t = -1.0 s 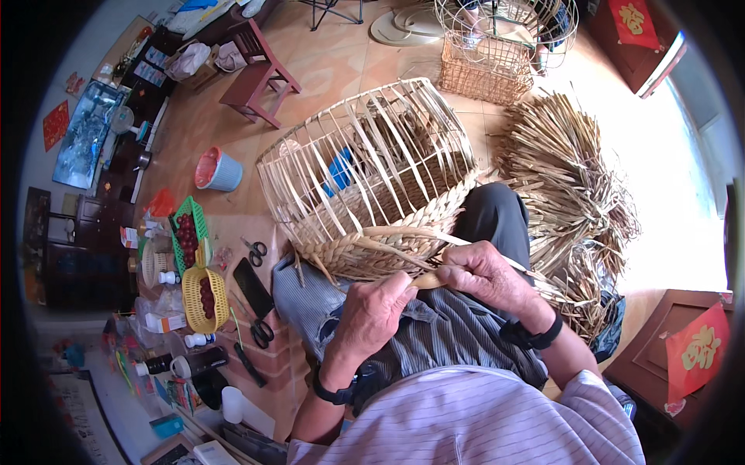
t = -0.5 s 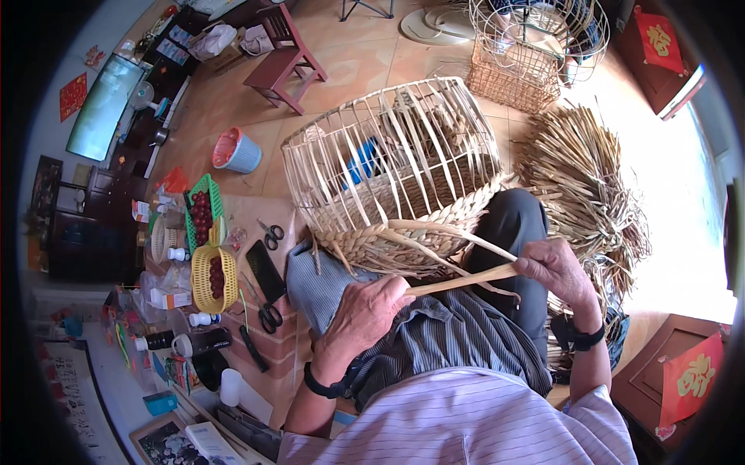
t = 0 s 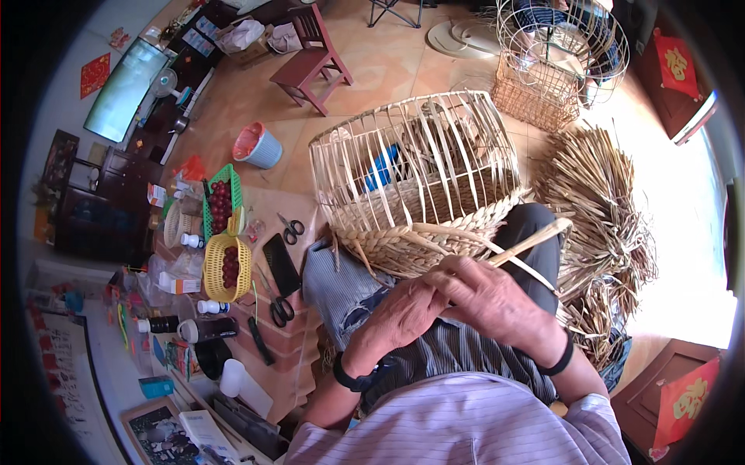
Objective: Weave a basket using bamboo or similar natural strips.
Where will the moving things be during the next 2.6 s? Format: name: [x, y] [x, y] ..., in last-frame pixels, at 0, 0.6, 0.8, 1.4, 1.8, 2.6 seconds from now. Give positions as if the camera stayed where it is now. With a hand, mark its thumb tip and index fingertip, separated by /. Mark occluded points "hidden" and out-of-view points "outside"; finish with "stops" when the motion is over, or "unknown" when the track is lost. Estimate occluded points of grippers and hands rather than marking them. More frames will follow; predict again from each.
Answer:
flat dried reed strip: [503, 257] [429, 229] [432, 229] [411, 220] [411, 229] [445, 225]
left hand: [450, 292]/[444, 286] [405, 235]/[402, 226] [405, 230]/[401, 217] [400, 227]/[401, 206] [401, 232]/[402, 220] [406, 230]/[406, 220]
right hand: [460, 298]/[447, 271] [457, 245]/[452, 233] [450, 225]/[453, 214] [416, 217]/[425, 214] [419, 234]/[425, 226] [484, 232]/[483, 217]

